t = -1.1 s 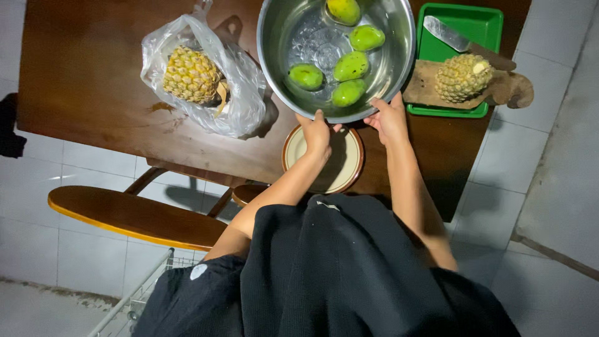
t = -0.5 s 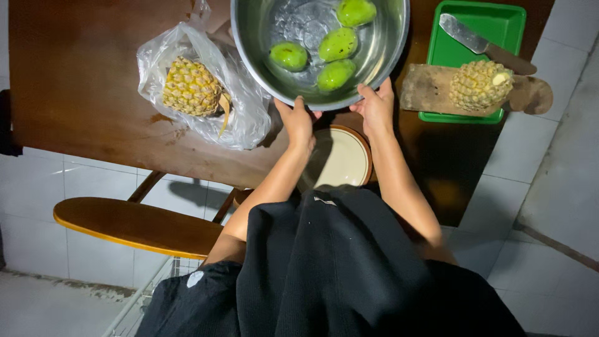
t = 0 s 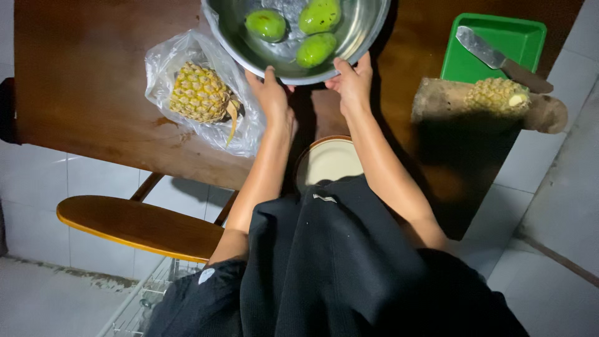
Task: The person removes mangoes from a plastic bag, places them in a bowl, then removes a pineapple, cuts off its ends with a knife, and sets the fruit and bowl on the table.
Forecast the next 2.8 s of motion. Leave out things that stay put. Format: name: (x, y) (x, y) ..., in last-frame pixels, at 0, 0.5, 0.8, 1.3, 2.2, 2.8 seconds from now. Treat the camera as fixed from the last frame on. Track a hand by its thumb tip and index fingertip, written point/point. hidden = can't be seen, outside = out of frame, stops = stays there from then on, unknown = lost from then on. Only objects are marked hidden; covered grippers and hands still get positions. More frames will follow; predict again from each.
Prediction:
steel bowl of green mangoes: (296, 28) (274, 33) hidden hidden (309, 39) (309, 39)
cream plate with brown rim: (331, 165) (331, 165) (331, 165) (337, 165) (266, 96) (261, 93)
left hand: (270, 67)/(255, 56) (247, 39)/(227, 33) (316, 121)/(312, 107) (300, 174)/(295, 166) (225, 96)/(211, 84) (249, 115)/(213, 103)
right hand: (338, 59)/(345, 46) (308, 31)/(318, 21) (335, 105)/(336, 89) (373, 164)/(373, 163) (300, 107)/(296, 105) (295, 104)/(301, 87)

